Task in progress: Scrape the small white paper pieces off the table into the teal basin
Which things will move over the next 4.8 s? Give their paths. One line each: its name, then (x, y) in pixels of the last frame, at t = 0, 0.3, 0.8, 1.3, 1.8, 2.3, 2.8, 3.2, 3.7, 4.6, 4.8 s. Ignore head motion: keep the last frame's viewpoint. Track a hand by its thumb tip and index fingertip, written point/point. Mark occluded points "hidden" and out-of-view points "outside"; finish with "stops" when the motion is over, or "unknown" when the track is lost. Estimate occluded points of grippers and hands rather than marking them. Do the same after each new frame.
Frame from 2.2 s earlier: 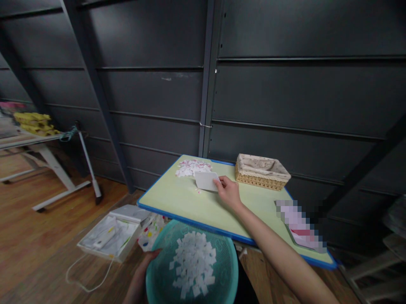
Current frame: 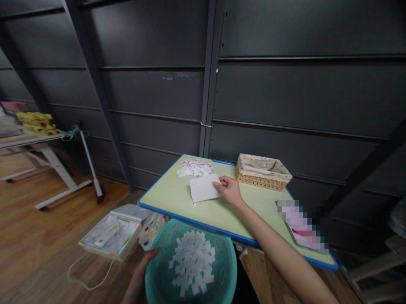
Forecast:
white rectangular scraper card: (205, 187) (204, 191) (207, 192) (209, 190) (205, 195) (204, 198) (219, 174) (215, 178) (217, 178) stops
small pink and white paper piece: (194, 204) (195, 208) (196, 210) (195, 209) (192, 212) hidden hidden hidden hidden hidden hidden
right hand: (214, 183)/(215, 185) (213, 184)/(215, 186) (215, 184)/(218, 186) (215, 184)/(219, 185) (212, 187)/(217, 189) (210, 190)/(214, 191) (227, 171)/(225, 171) (225, 174)/(221, 174) (226, 173)/(223, 174) stops

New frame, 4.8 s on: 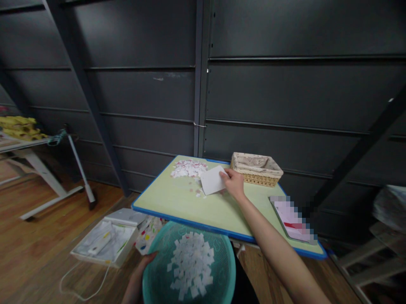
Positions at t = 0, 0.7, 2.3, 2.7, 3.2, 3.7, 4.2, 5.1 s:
white rectangular scraper card: (213, 180) (213, 180) (207, 189) (199, 197) (208, 179) (205, 185) (207, 181) (204, 191)
small white paper piece: (205, 197) (205, 197) (200, 208) hidden hidden hidden hidden hidden
small white paper piece: hidden hidden hidden hidden (198, 195) (197, 200) (198, 197) (196, 211)
right hand: (222, 172)/(219, 173) (223, 172)/(219, 173) (214, 179)/(212, 180) (207, 186)/(206, 186) (216, 174)/(214, 174) (212, 177)/(210, 178) (217, 174)/(214, 173) (212, 181)/(210, 182)

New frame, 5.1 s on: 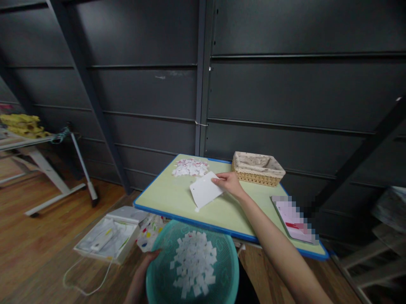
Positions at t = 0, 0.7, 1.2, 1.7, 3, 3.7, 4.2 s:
white rectangular scraper card: (206, 190) (201, 196) (218, 180) (216, 183) (212, 183) stops
small white paper piece: (197, 209) (193, 229) hidden hidden hidden hidden hidden
small white paper piece: hidden hidden (211, 199) (208, 201) (204, 203) stops
right hand: (213, 180)/(211, 181) (210, 184)/(208, 185) (226, 171)/(224, 172) (222, 172)/(220, 173) (219, 174)/(218, 175) (220, 174)/(218, 174) (217, 176)/(215, 176)

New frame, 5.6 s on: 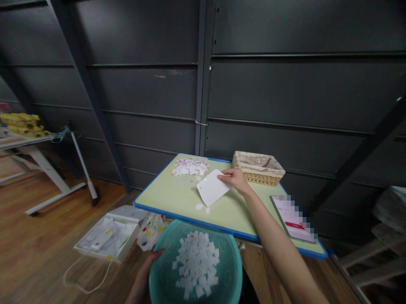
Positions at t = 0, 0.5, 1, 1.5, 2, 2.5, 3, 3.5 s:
white rectangular scraper card: (213, 187) (208, 184) (211, 185) (208, 188) (206, 195) (216, 172) (218, 179) (201, 199)
small white paper piece: (199, 207) (199, 206) (198, 207) (198, 207) (198, 219) hidden hidden hidden
small white paper piece: hidden hidden hidden hidden hidden (206, 190) (209, 195) (197, 223)
right hand: (217, 178)/(217, 180) (216, 177)/(214, 177) (217, 176)/(216, 178) (214, 178)/(214, 180) (211, 185)/(210, 186) (223, 167)/(221, 168) (224, 171)/(222, 172) (208, 189)/(207, 188)

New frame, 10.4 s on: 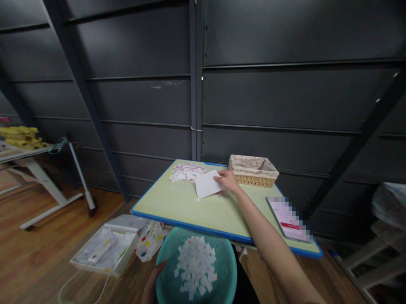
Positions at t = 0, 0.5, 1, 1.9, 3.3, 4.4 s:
white rectangular scraper card: (209, 184) (202, 195) (203, 175) (203, 176) (204, 179) (207, 182)
teal plastic basin: (196, 270) (190, 266) (189, 266) (191, 268) stops
small white paper piece: (197, 199) (190, 214) hidden hidden hidden hidden
small white paper piece: hidden hidden hidden (197, 188) (198, 191) (198, 198)
left hand: (170, 261)/(172, 262) (163, 255)/(164, 249) (162, 256)/(164, 251) (164, 259)/(163, 251) (166, 260)/(163, 251) (166, 258)/(158, 248)
right hand: (216, 179)/(213, 179) (206, 188)/(210, 190) (212, 173)/(211, 172) (210, 175)/(207, 173) (211, 175)/(208, 174) (214, 175)/(212, 173)

